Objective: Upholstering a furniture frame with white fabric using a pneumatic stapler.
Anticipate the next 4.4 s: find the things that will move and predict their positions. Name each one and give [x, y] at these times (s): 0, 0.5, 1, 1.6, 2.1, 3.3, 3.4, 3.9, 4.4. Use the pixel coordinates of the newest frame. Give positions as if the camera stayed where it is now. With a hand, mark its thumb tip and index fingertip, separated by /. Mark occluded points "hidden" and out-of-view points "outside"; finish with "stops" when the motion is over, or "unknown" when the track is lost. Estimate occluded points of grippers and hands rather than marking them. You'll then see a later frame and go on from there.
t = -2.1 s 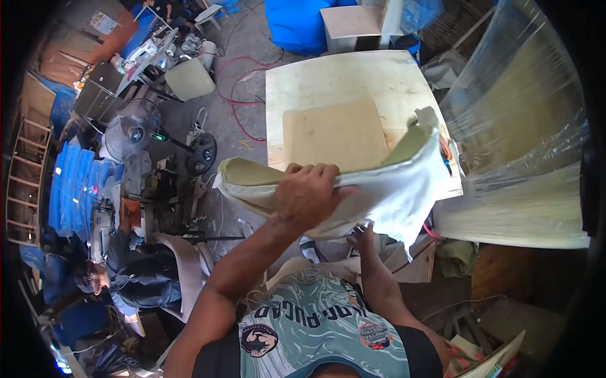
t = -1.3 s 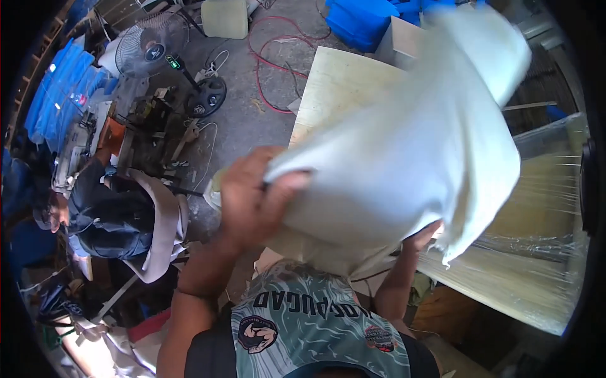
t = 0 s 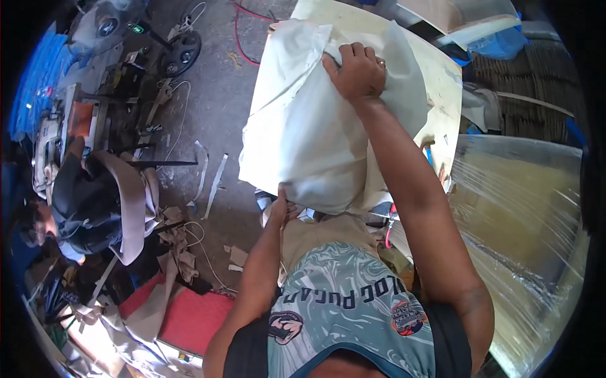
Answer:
wooden chair frame with white fabric cover: [327, 118] [332, 115] [319, 110] [325, 111] [322, 111] [334, 115] [334, 114] stops
left hand: [283, 187]/[284, 193] [316, 98]/[303, 68] [238, 35]/[239, 44] [245, 29]/[257, 36] [247, 24]/[251, 30] [262, 24]/[263, 29] [255, 13]/[261, 16] [257, 13]/[267, 13] [249, 17]/[262, 10]
right hand: [327, 57]/[346, 54] [389, 84]/[416, 66] [442, 112]/[442, 114] [402, 121]/[418, 121] [462, 115]/[463, 119] [451, 94]/[448, 102] [464, 92]/[454, 90] [457, 84]/[454, 87] [441, 93]/[439, 97]

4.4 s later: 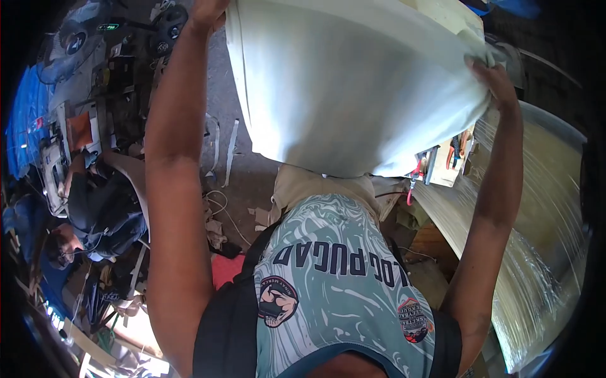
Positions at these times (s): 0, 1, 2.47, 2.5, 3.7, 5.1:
wooden chair frame with white fabric cover: [346, 80] [344, 76] [354, 61] [354, 61] [296, 64] [388, 79]
red and grey pneumatic stapler: [422, 166] [422, 166] [427, 154] [428, 153] outside [386, 216]
left hand: outside outside outside outside outside [465, 75]/[442, 47]
right hand: [470, 61]/[466, 62] [451, 37]/[453, 40] [412, 160]/[416, 163] [414, 161]/[417, 164] outside [370, 212]/[372, 217]

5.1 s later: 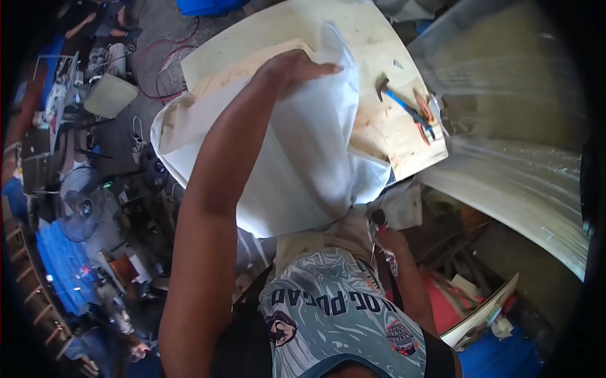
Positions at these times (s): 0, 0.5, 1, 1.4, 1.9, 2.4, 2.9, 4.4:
wooden chair frame with white fabric cover: [279, 137] [309, 132] [300, 116] [286, 118] [271, 129] [265, 134] [265, 135] [256, 149]
red and grey pneumatic stapler: [382, 234] [390, 212] [387, 209] [393, 176] [365, 67] [342, 65] [330, 71] [397, 187]
left hand: [331, 72]/[305, 65] [327, 67]/[306, 62] [328, 61]/[315, 61] [326, 58]/[314, 60] [327, 60]/[326, 61] [323, 65]/[329, 59] [340, 62]/[342, 57] [274, 74]/[267, 78]
right hand: [376, 236]/[384, 237] [388, 216]/[395, 217] [386, 210]/[393, 211] [389, 183]/[395, 183] [364, 51]/[374, 82] [329, 42]/[359, 72] [316, 47]/[351, 79] [393, 199]/[396, 196]

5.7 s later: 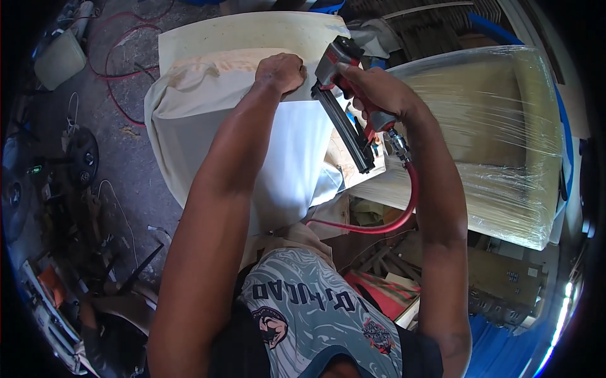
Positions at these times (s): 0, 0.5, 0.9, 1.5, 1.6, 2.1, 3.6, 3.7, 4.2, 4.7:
wooden chair frame with white fabric cover: [251, 142] [255, 141] [247, 146] [236, 148] [234, 149] [243, 150] [245, 145] [241, 146] [224, 118] [217, 114]
red and grey pneumatic stapler: [348, 94] [336, 96] [335, 99] [302, 95] [295, 96] [282, 99] [285, 110] [288, 114] [297, 75] [263, 80]
left hand: [301, 70]/[295, 70] [291, 73]/[274, 74] [278, 78]/[268, 75] [274, 73]/[267, 72] [268, 73]/[267, 71] [255, 72]/[246, 62] [244, 65]/[228, 65] [241, 69]/[226, 69] [241, 76]/[236, 82] [242, 74]/[239, 83]
right hand: [340, 67]/[349, 99] [327, 68]/[335, 100] [329, 70]/[336, 102] [295, 63]/[307, 96] [286, 64]/[300, 99] [267, 69]/[283, 104] [271, 107]/[283, 114] [275, 106]/[285, 118] [292, 55]/[308, 97] [249, 60]/[275, 101]

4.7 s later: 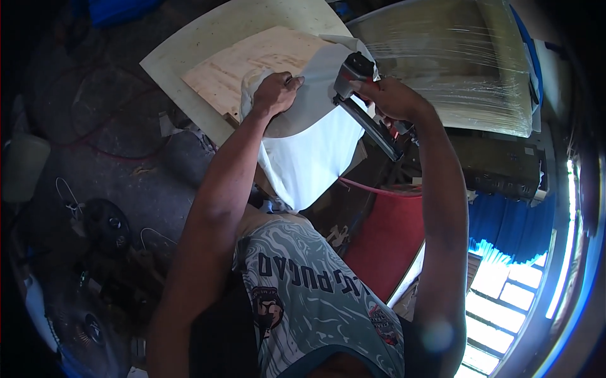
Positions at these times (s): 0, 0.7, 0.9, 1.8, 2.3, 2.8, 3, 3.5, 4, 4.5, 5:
wooden chair frame with white fabric cover: [289, 118] [287, 122] [286, 122] [300, 125] [322, 129] [341, 142] [342, 142] [360, 122] [358, 100] [353, 107] [342, 118]
red and grey pneumatic stapler: [365, 96] [348, 106] [346, 108] [348, 170] [336, 250] [339, 246] [348, 239] [371, 146] [363, 104] stops
left hand: [301, 79]/[291, 85] [302, 79]/[293, 83] [302, 78]/[294, 80] [299, 79]/[287, 82] [288, 69]/[283, 58] [355, 91]/[360, 70] [355, 87]/[359, 71] [354, 87]/[356, 74] [348, 74]/[338, 64] [338, 70]/[324, 65] [345, 68]/[331, 66]
right hand: [353, 84]/[372, 107] [336, 98]/[355, 118] [332, 100]/[354, 120] [345, 178]/[352, 176] [328, 244]/[330, 252] [335, 245]/[334, 247] [344, 240]/[343, 241] [372, 153]/[373, 151] [359, 104]/[358, 98] [362, 77]/[358, 76] [365, 80]/[362, 79]

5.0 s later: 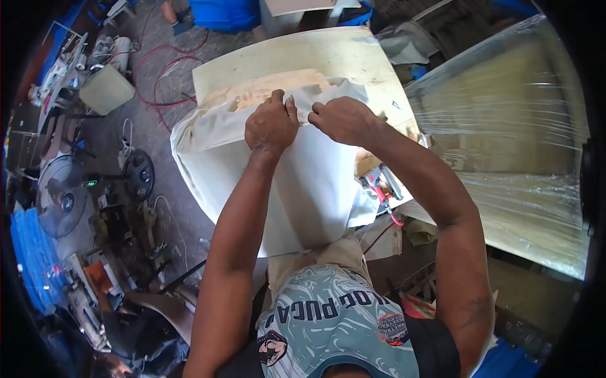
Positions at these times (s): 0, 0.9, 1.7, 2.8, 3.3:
wooden chair frame with white fabric cover: [275, 161] [309, 142] [301, 149] [298, 153] [304, 155]
blue-handled claw hammer: hidden [392, 136] [413, 76] [361, 96] [390, 166]
left hand: [290, 101]/[281, 98] [278, 100]/[271, 104] [277, 98]/[274, 99] [274, 99]/[270, 100] [272, 103]/[266, 108]
right hand: [325, 123]/[324, 122] [393, 149]/[397, 137] [410, 87]/[404, 83] [369, 101]/[353, 85] [391, 172]/[390, 168]

